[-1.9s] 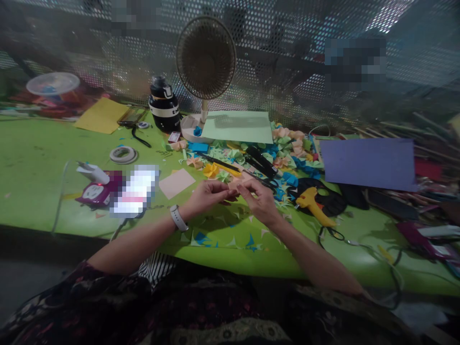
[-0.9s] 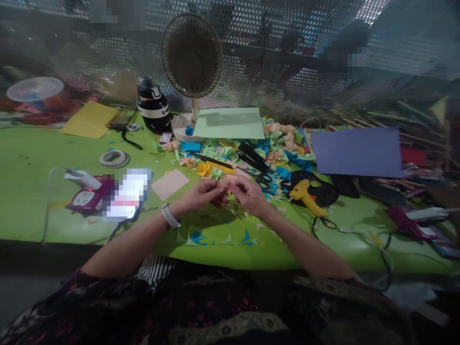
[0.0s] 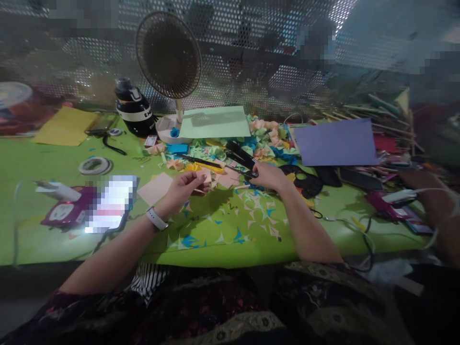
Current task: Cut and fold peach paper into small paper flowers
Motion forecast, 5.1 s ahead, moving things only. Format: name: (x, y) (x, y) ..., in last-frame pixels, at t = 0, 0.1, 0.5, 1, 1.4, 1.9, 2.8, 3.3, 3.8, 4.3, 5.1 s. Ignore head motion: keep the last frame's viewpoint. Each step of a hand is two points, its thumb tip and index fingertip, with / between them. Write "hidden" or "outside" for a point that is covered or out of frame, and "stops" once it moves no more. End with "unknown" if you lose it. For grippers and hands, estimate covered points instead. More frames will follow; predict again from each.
black-handled scissors: (245, 174) (245, 174) (252, 170) (229, 181) (221, 186) stops
small folded peach paper: (205, 176) (204, 176) (204, 177) (199, 170) (197, 169) (198, 170) (198, 171) (201, 175) stops
left hand: (210, 176)/(202, 184) (210, 175)/(202, 183) (210, 176)/(200, 182) (204, 173)/(197, 173) (202, 171)/(195, 173) (204, 170)/(198, 179) stops
right hand: (252, 181)/(253, 174) (252, 181)/(253, 175) (259, 178)/(259, 175) (224, 187)/(233, 183) (217, 196)/(226, 189) (217, 196)/(226, 189) (216, 194)/(228, 189) stops

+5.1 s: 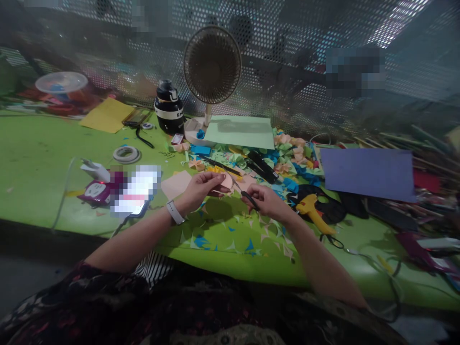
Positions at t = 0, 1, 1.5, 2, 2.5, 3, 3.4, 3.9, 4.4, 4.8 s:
black-handled scissors: (246, 195) (258, 185) (263, 180) (267, 183) (270, 186) stops
small folded peach paper: (226, 181) (222, 177) (222, 184) (229, 189) (232, 189) (208, 171) hidden hidden hidden hidden
yellow craft knife: (233, 176) (233, 176) (233, 176) (233, 176) (233, 176) (233, 176) (233, 176) (227, 175) (230, 170) (223, 169)
left hand: (228, 176)/(224, 182) (221, 170)/(218, 179) (225, 183)/(228, 176) (229, 187)/(228, 168) (228, 188)/(226, 167) (215, 170)/(213, 161) (216, 170)/(214, 164) stops
right hand: (237, 199)/(248, 200) (248, 186)/(258, 188) (265, 186)/(269, 186) (263, 185)/(266, 187) (236, 193)/(238, 200) (246, 180)/(251, 187) (240, 172)/(245, 177) (235, 181)/(235, 171) (245, 172)/(240, 165) (233, 181)/(229, 173)

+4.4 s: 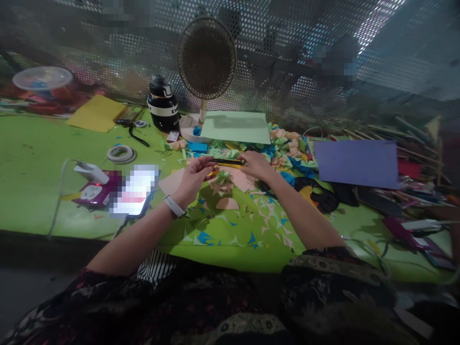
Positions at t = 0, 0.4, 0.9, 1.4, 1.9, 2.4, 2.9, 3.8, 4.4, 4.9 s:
small folded peach paper: hidden hidden hidden hidden (228, 175) (229, 178) (234, 182) (237, 181) (233, 183) (236, 185)
left hand: (215, 167)/(214, 160) (216, 168)/(214, 161) (217, 169)/(215, 162) (224, 174)/(224, 170) (232, 184)/(231, 177) (232, 180)/(230, 182) (233, 180)/(232, 184) (233, 180)/(230, 184) (232, 181)/(231, 183) (235, 186)/(229, 191)
right hand: (243, 168)/(238, 161) (232, 177)/(227, 170) (232, 170)/(231, 171) (234, 165)/(231, 168) (233, 182)/(229, 179) (238, 183)/(239, 186) (238, 184)/(240, 189) (243, 181)/(242, 184) (233, 185)/(233, 187) (236, 184)/(239, 191)

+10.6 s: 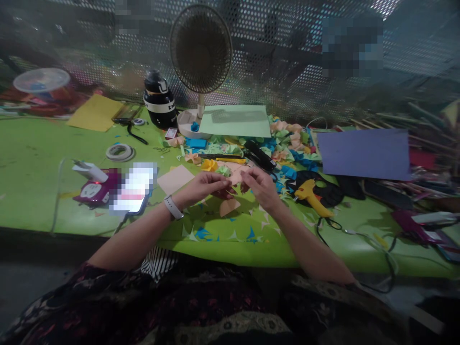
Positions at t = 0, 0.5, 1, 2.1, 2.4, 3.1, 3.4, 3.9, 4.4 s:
black-handled scissors: (267, 172) (267, 172) (267, 172) (269, 173) (265, 172) (235, 183) stops
small folded peach paper: (234, 179) (233, 185) (232, 182) (228, 176) (226, 171) (221, 167) stops
left hand: (233, 185)/(233, 189) (236, 190)/(233, 196) (234, 183)/(227, 188) (231, 175)/(226, 180) (227, 169)/(223, 174) (223, 164)/(219, 170) (226, 165)/(222, 172) stops
right hand: (239, 174)/(242, 183) (231, 184)/(238, 192) (230, 186)/(236, 195) (273, 181)/(276, 181) (265, 180)/(268, 177) (227, 193)/(239, 189) stops

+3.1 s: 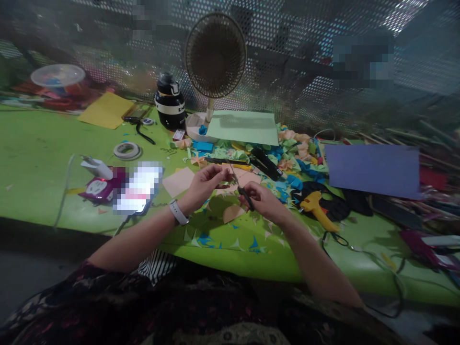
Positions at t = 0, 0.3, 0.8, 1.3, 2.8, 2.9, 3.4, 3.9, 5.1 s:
black-handled scissors: (242, 191) (243, 190) (243, 190) (243, 190) (244, 190) (245, 190) (244, 190) (249, 188) (262, 178)
small folded peach paper: (228, 172) (228, 174) (229, 174) (228, 173) (226, 172) (226, 172) (226, 171) (226, 170) (238, 183)
left hand: (231, 171)/(225, 175) (233, 172)/(228, 178) (233, 172)/(229, 179) (233, 174)/(228, 180) (228, 170)/(222, 175) (228, 170)/(222, 175) (227, 169)/(221, 175) (226, 169)/(221, 174) (236, 186)/(237, 184)
right hand: (233, 200)/(244, 197) (235, 199)/(244, 196) (235, 199)/(245, 196) (234, 197)/(246, 196) (236, 194)/(247, 197) (235, 194)/(247, 197) (235, 194)/(247, 198) (240, 190)/(251, 195) (255, 179)/(254, 186)

